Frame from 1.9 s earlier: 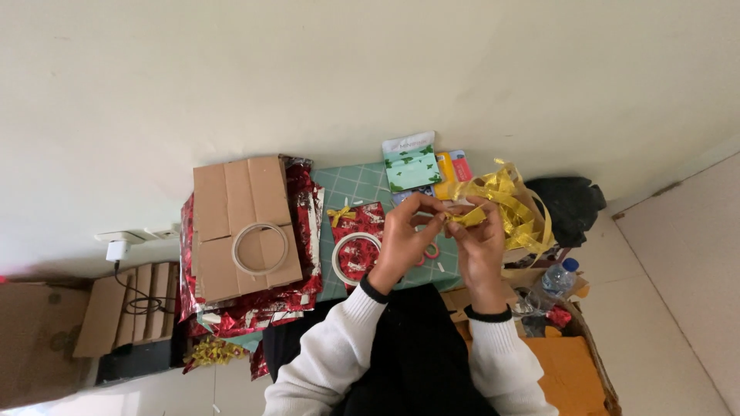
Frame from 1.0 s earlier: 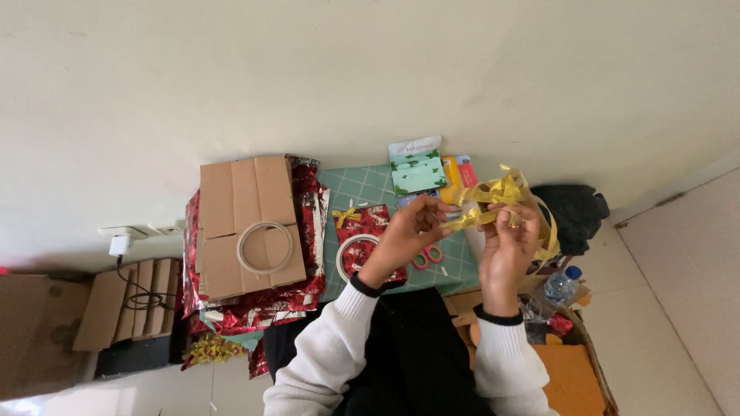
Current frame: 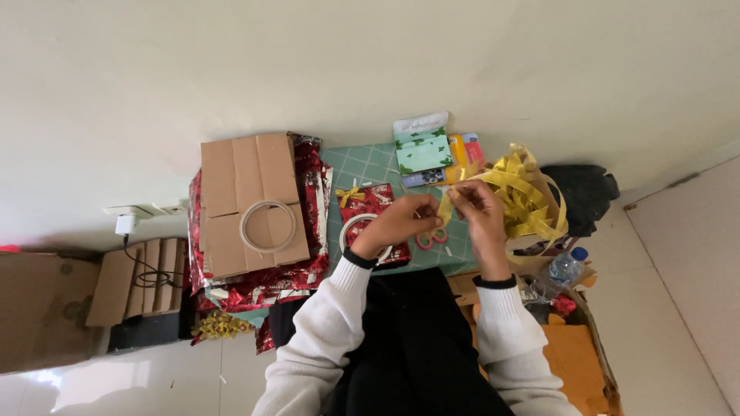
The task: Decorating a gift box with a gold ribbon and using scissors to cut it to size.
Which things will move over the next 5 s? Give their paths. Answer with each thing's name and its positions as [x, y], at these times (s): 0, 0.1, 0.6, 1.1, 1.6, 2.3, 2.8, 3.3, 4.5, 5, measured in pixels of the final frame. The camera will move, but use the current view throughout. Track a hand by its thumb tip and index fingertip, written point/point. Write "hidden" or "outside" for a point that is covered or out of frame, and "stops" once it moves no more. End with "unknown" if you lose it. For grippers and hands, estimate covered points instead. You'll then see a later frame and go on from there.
gold ribbon strip: [445, 207] [442, 205] [418, 208] [420, 199] [429, 192] [432, 186] [435, 196] [435, 198] [438, 186] [429, 197]
pink-handled scissors: [430, 236] [430, 236] [430, 236] [427, 229] [427, 226] [446, 203] [456, 232] [448, 230] [450, 212] [446, 225]
left hand: [439, 226]/[439, 218] [435, 220]/[435, 213] [426, 197]/[427, 189] [418, 204]/[426, 189] [427, 195]/[422, 196] [427, 189]/[427, 195] [433, 197]/[432, 196] [437, 201]/[436, 195] [439, 188]/[438, 191] [429, 196]/[431, 195]
right hand: [451, 193]/[453, 190] [447, 194]/[447, 189] [421, 229]/[423, 213] [432, 239]/[439, 226] [415, 238]/[436, 223] [442, 220]/[448, 197] [430, 249]/[437, 228] [422, 248]/[435, 231] [432, 236]/[439, 224] [429, 250]/[438, 241]

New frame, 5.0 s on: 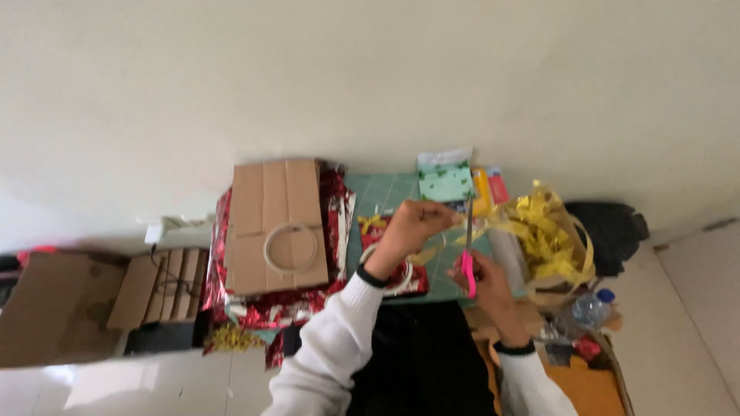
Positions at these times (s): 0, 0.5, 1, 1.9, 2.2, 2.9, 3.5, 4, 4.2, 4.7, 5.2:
gold ribbon strip: [451, 222] [442, 214] [465, 284] [482, 278] [449, 243] [477, 250] [451, 246] [467, 258] [467, 250] [473, 255] [474, 256]
pink-handled scissors: [468, 254] [464, 251] [453, 225] [445, 225] [460, 220] stops
left hand: [452, 221]/[453, 220] [447, 210]/[450, 216] [456, 284]/[466, 290] [482, 278]/[483, 289] [453, 235]/[459, 237] [459, 255]/[465, 254] [438, 252]/[461, 241] [439, 245]/[440, 254] [446, 244]/[445, 253] [440, 241]/[437, 252] [448, 240]/[458, 236]
right hand: [448, 274]/[457, 265] [448, 268]/[468, 266] [441, 231]/[461, 236] [440, 235]/[446, 241] [465, 228]/[455, 229] [497, 241]/[494, 244] [476, 259]/[467, 251] [491, 273]/[486, 278] [481, 266]/[473, 266] [514, 253]/[508, 273] [517, 240]/[505, 253]

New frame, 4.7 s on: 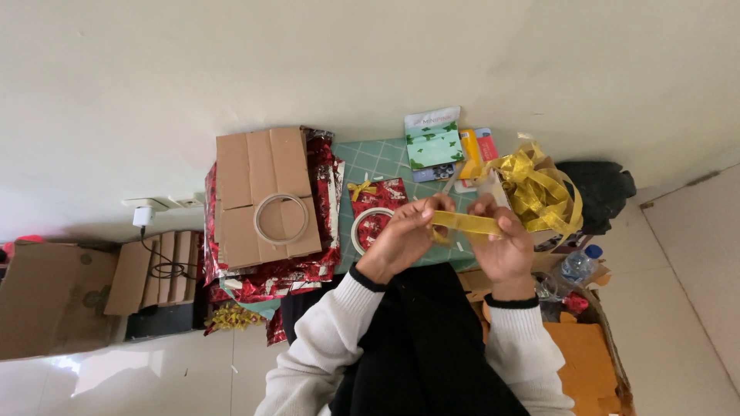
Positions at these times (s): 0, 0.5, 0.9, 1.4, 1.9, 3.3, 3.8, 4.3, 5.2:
gold ribbon strip: [462, 223] [464, 224] [464, 211] [457, 200] [462, 216] [461, 223] [463, 235] [471, 217] [473, 225]
left hand: [429, 210]/[427, 222] [436, 208]/[447, 204] [456, 217]/[455, 198] [448, 214]/[449, 185] [452, 221]/[455, 207] [469, 236]/[459, 206] [457, 221]/[446, 209] [452, 217]/[450, 200] [469, 223]/[471, 217]
right hand: [503, 218]/[499, 239] [507, 206]/[496, 221] [494, 209]/[486, 213] [477, 214]/[479, 206] [481, 220]/[484, 213] [465, 223]/[464, 219] [477, 228]/[469, 231] [489, 217]/[491, 198] [493, 229]/[496, 215]

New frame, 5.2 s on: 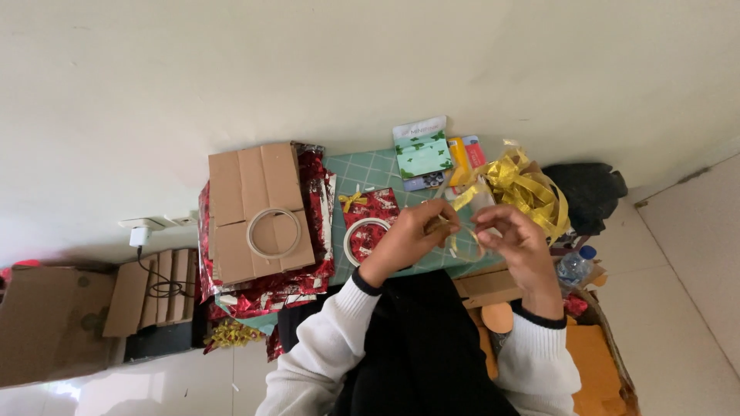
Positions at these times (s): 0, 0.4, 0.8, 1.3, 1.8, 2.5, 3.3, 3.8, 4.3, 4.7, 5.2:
gold ribbon strip: [458, 231] [454, 224] [463, 228] [460, 232] [454, 233] [464, 232] [456, 212] [459, 222] stops
left hand: [454, 229]/[456, 223] [438, 221]/[444, 218] [438, 234]/[441, 220] [445, 226]/[439, 219] [431, 220]/[430, 226] [428, 206]/[444, 214] [457, 225]/[446, 196] [449, 221]/[449, 218] [457, 235]/[444, 223] [451, 233]/[438, 224] [449, 229]/[450, 228]
right hand: [479, 234]/[481, 220] [468, 231]/[461, 243] [482, 220]/[479, 227] [483, 227]/[482, 234] [480, 230]/[479, 246] [515, 219]/[498, 230] [478, 226]/[480, 218] [479, 227]/[485, 218] [472, 231]/[485, 219] [474, 229]/[489, 212] [458, 235]/[455, 219]

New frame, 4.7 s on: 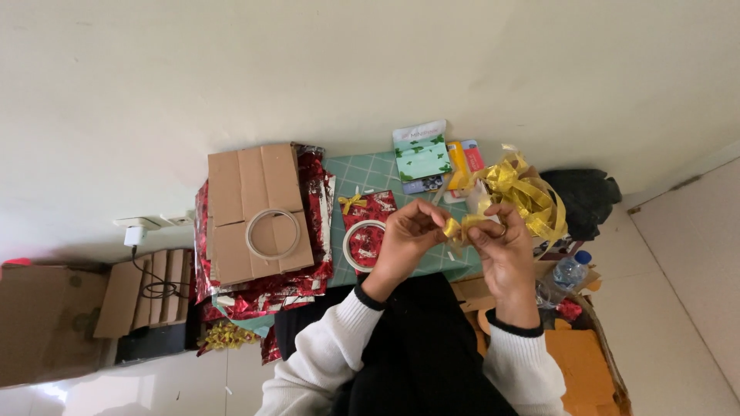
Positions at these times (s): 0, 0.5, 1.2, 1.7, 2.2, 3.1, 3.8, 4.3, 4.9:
left hand: [453, 233]/[440, 224] [450, 230]/[452, 229] [454, 228]/[440, 208] [453, 233]/[441, 212] [458, 239]/[439, 207] [455, 238]/[459, 228] [453, 230]/[455, 229] [436, 214]/[439, 213] [448, 220]/[450, 215]
right hand: [475, 230]/[490, 213] [459, 236]/[457, 219] [469, 227]/[474, 213] [465, 234]/[462, 237] [460, 240]/[461, 231] [465, 234]/[479, 235] [461, 233]/[470, 233] [463, 232]/[473, 232] [468, 228]/[476, 229]

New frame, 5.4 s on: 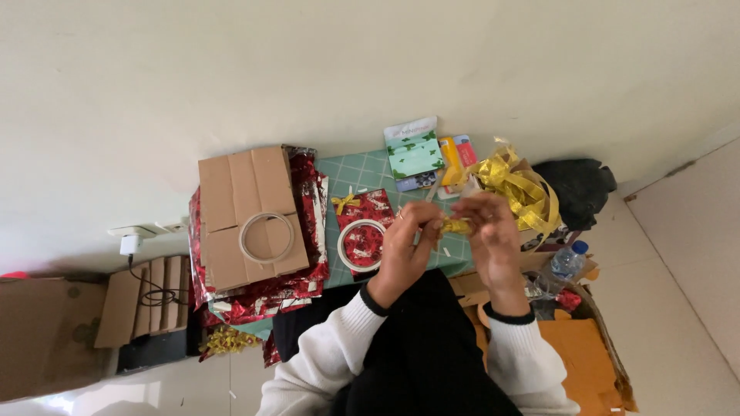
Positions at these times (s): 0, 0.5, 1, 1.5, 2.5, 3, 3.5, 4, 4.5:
left hand: [439, 216]/[443, 216] [427, 215]/[432, 214] [451, 224]/[443, 223] [448, 224]/[442, 211] [461, 232]/[454, 212] [457, 220]/[455, 207] [445, 206]/[445, 202] [455, 217]/[454, 202] [453, 222]/[448, 209]
right hand: [488, 228]/[475, 196] [440, 234]/[452, 225] [446, 227]/[455, 219] [445, 228]/[455, 220] [452, 213]/[459, 201] [461, 214]/[479, 205] [454, 217]/[466, 211] [460, 212]/[457, 211] [458, 213]/[453, 211]

